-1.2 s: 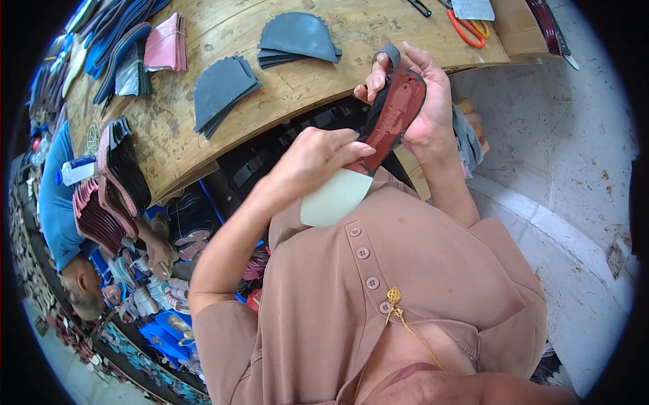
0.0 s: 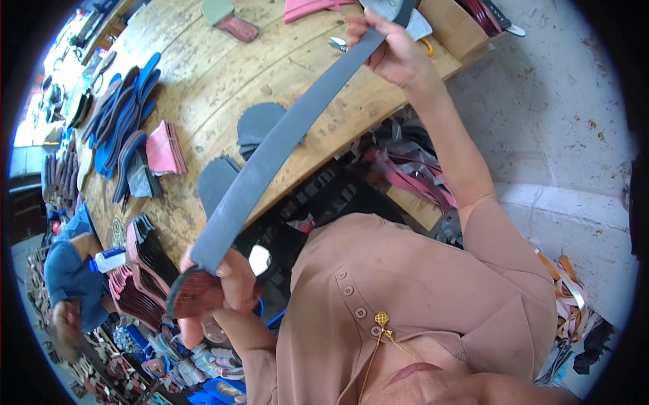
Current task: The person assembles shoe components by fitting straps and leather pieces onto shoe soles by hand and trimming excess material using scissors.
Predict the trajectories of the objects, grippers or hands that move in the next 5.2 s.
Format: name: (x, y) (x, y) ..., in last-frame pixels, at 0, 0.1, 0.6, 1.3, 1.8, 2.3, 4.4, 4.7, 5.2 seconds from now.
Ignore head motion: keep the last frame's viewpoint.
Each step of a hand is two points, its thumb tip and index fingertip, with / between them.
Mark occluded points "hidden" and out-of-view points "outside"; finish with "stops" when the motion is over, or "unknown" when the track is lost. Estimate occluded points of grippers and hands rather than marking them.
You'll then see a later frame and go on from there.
red and white shoe sole: (198, 294) (245, 270) (300, 234) (301, 251) (329, 199) (316, 187) (359, 117) (368, 112) (369, 124)
long dark leather strap: (289, 132) (315, 129) (369, 112) (374, 116) (376, 104) (372, 85) (353, 75) (353, 68) (357, 76)
small black thread snips: (340, 45) (340, 45) (340, 45) (340, 45) (338, 50) (375, 107) hidden hidden (408, 67)
left hand: (190, 312)/(238, 223) (232, 301)/(273, 220) (309, 256)/(323, 223) (308, 265)/(326, 236) (352, 184)/(346, 169) (337, 169)/(323, 143) (296, 101)/(289, 96) (366, 161)/(341, 106) (364, 170)/(354, 124)
right hand: (377, 13)/(352, 22) (356, 24)/(338, 40) (407, 2)/(406, 0) outside (337, 45)/(348, 41) (363, 99)/(357, 122) (349, 176)/(378, 81) (388, 118)/(360, 78) (372, 73)/(379, 79)

